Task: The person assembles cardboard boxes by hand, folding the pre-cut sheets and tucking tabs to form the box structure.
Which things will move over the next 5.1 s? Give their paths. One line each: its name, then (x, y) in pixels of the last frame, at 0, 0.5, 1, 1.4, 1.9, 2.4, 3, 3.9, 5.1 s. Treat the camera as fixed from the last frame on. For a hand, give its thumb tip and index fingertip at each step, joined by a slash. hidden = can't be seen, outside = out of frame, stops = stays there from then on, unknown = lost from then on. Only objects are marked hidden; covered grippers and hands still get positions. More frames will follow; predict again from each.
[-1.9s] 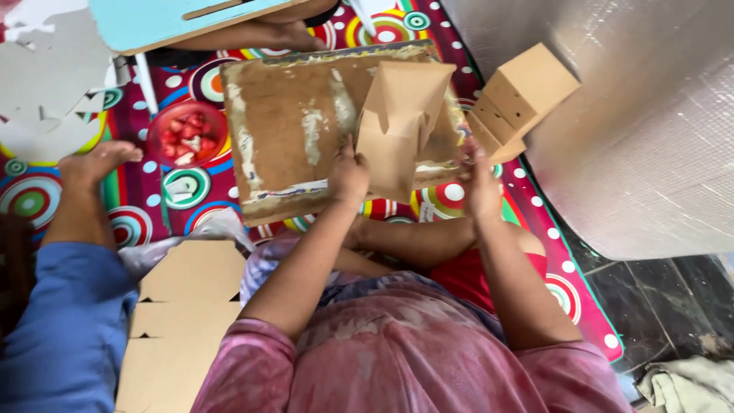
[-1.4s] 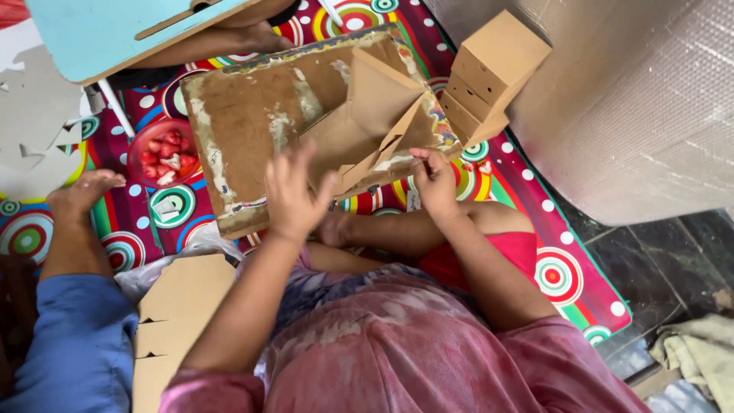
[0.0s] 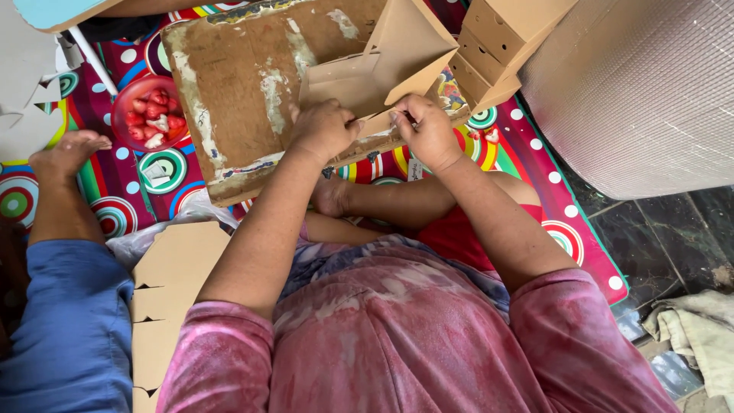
partly folded brown cardboard box: (378, 76) (375, 71) (379, 75) (375, 76) (371, 79) (370, 76) (373, 70) (370, 70) (365, 69)
left hand: (362, 123)/(356, 123) (359, 122)/(353, 125) (363, 128)/(359, 133) (345, 132)/(351, 127) (320, 128)/(315, 127) (299, 139)/(310, 139) (330, 112)/(324, 115) (354, 114)/(348, 124) (353, 106)/(349, 118)
right hand: (392, 116)/(395, 114) (382, 117)/(380, 112) (389, 125)/(384, 120) (381, 131)/(388, 130) (383, 120)/(390, 115) (384, 109)/(392, 109) (372, 112)/(381, 112) (372, 114)/(382, 111) (382, 104)/(380, 99)

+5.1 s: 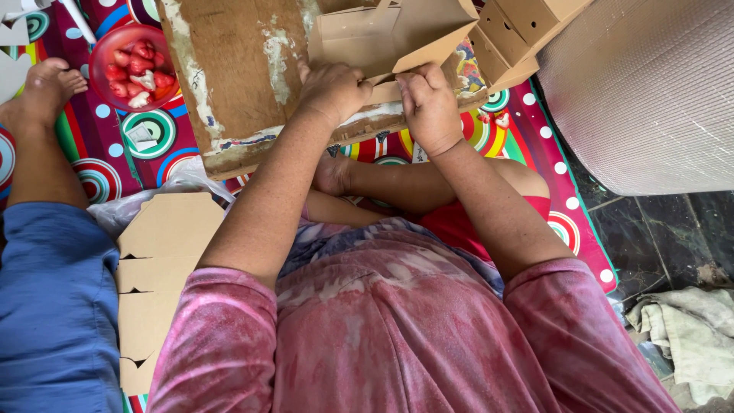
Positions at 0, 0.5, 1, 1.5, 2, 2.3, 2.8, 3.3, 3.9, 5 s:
partly folded brown cardboard box: (388, 39) (394, 39) (398, 40) (397, 40) (401, 39) (404, 39) (401, 37) (408, 39) (406, 39) (402, 41)
left hand: (371, 80)/(363, 93) (377, 82)/(364, 99) (378, 83)/(364, 105) (382, 83)/(372, 100) (370, 96)/(373, 110) (368, 97)/(375, 104) (371, 96)/(375, 105) (367, 103)/(376, 110) (371, 103)/(377, 110) (344, 94)/(363, 88)
right hand: (403, 81)/(402, 74) (404, 92)/(400, 86) (408, 93)/(408, 87) (416, 98)/(394, 80) (417, 100)/(395, 75) (404, 91)/(397, 81) (401, 93)/(392, 86) (410, 86)/(404, 75) (400, 94)/(403, 89) (418, 103)/(410, 91)

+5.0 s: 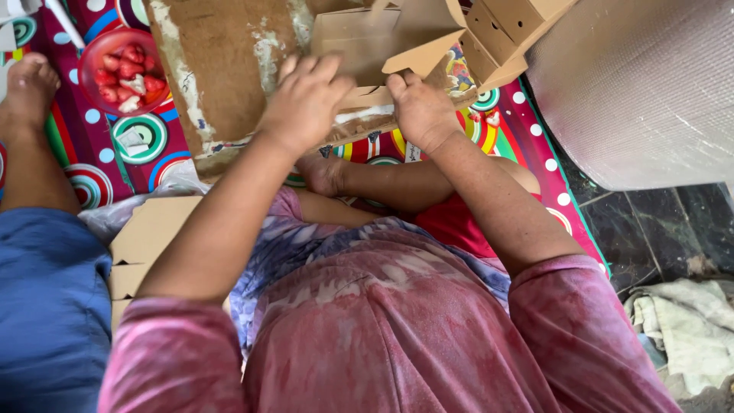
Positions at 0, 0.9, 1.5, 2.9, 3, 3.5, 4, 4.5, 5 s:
partly folded brown cardboard box: (388, 41) (379, 44) (376, 45) (376, 42) (375, 40) (372, 45) (366, 50) (366, 43) (370, 48)
left hand: (331, 94)/(351, 89) (342, 94)/(340, 89) (335, 102)/(340, 95) (333, 86)/(332, 85) (333, 84)/(335, 79) (346, 89)/(343, 100) (346, 97)/(339, 108) (350, 99)/(340, 106) (347, 104)/(336, 120)
right hand: (406, 102)/(398, 90) (397, 111)/(381, 97) (371, 96)/(381, 97) (383, 96)/(381, 88) (380, 90)/(378, 83) (375, 93)/(373, 93) (376, 94)/(366, 97) (372, 95)/(356, 79) (377, 100)/(372, 91)

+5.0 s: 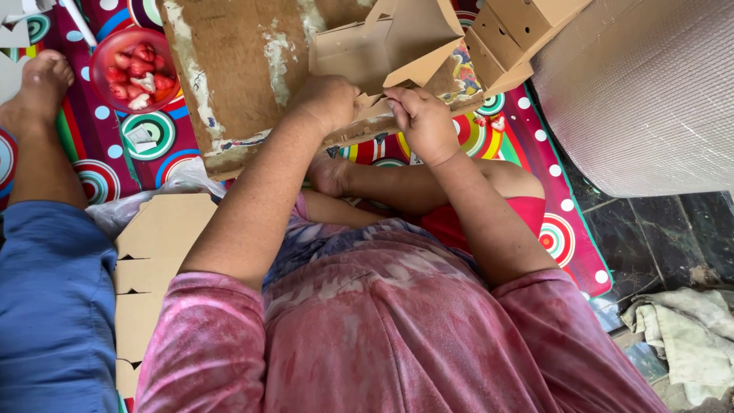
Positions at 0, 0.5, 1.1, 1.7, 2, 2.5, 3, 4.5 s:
partly folded brown cardboard box: (385, 50) (385, 45) (391, 49) (360, 43) (358, 34) (369, 45) (376, 62) (381, 49)
left hand: (361, 105)/(349, 120) (365, 114)/(369, 91) (344, 107)/(340, 109) (375, 108)/(369, 112) (409, 88)/(382, 109) (386, 107)/(381, 113) (342, 124)/(332, 114) (360, 115)/(355, 118)
right hand: (391, 102)/(386, 92) (396, 103)/(401, 104) (402, 109)/(405, 113) (358, 133)/(389, 88) (360, 128)/(378, 99) (372, 112)/(383, 104) (390, 105)/(397, 105) (376, 106)/(382, 105)

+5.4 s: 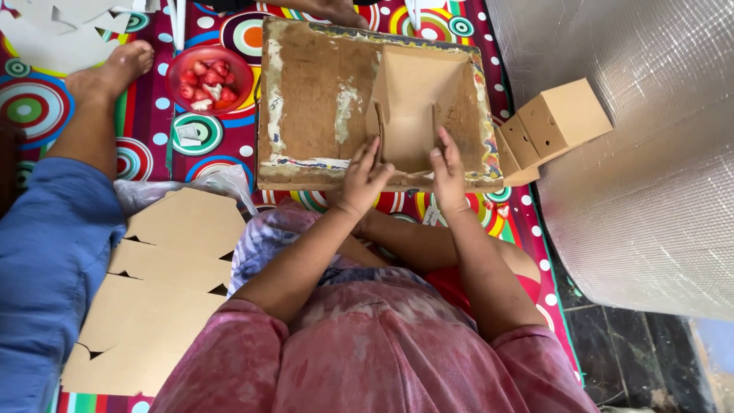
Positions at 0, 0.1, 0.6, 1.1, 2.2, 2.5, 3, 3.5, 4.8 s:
partly folded brown cardboard box: (413, 112) (414, 108) (409, 112) (407, 126) (423, 111) (420, 115) (422, 125) (424, 113) (422, 97)
left hand: (394, 163)/(380, 135) (394, 174)/(378, 138) (395, 176)/(389, 154) (399, 182)/(380, 158) (390, 168)/(389, 115) (397, 178)/(377, 112) (410, 176)/(383, 120) (406, 170)/(399, 127) (385, 114)/(385, 85)
right hand: (435, 151)/(440, 126) (455, 138)/(472, 115) (395, 105)/(407, 103) (405, 134)/(418, 137) (411, 138)/(418, 138) (416, 76)/(434, 78) (419, 112)/(421, 115) (425, 106)/(433, 106) (421, 119)/(443, 127)

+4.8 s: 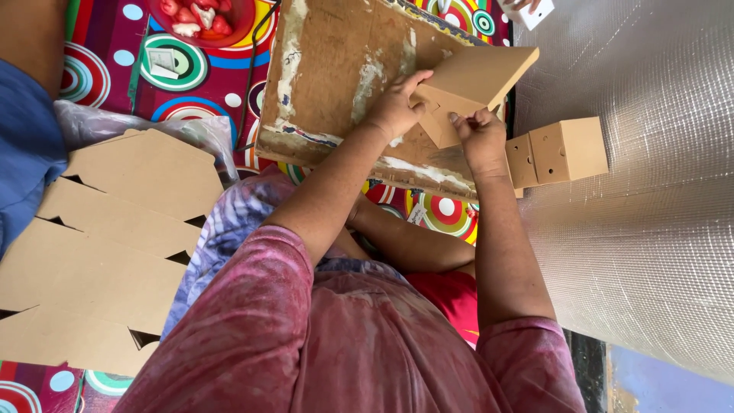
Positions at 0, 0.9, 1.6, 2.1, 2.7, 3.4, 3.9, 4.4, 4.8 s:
partly folded brown cardboard box: (464, 94) (473, 97) (475, 107) (473, 103) (478, 106) (479, 109) (480, 111) (481, 110) (485, 122)
left hand: (421, 103)/(429, 70) (433, 117)/(428, 82) (430, 124)/(451, 105) (430, 123)/(445, 110) (423, 129)/(443, 119) (443, 123)/(430, 97) (442, 125)/(428, 99) (437, 133)/(426, 100) (447, 134)/(434, 100)
right hand: (452, 116)/(476, 132) (454, 118)/(465, 121) (476, 115)/(489, 114) (477, 111)/(485, 105) (479, 122)/(490, 133) (463, 130)/(472, 138) (467, 131)/(474, 139) (465, 130)/(477, 128) (474, 128)/(487, 131)

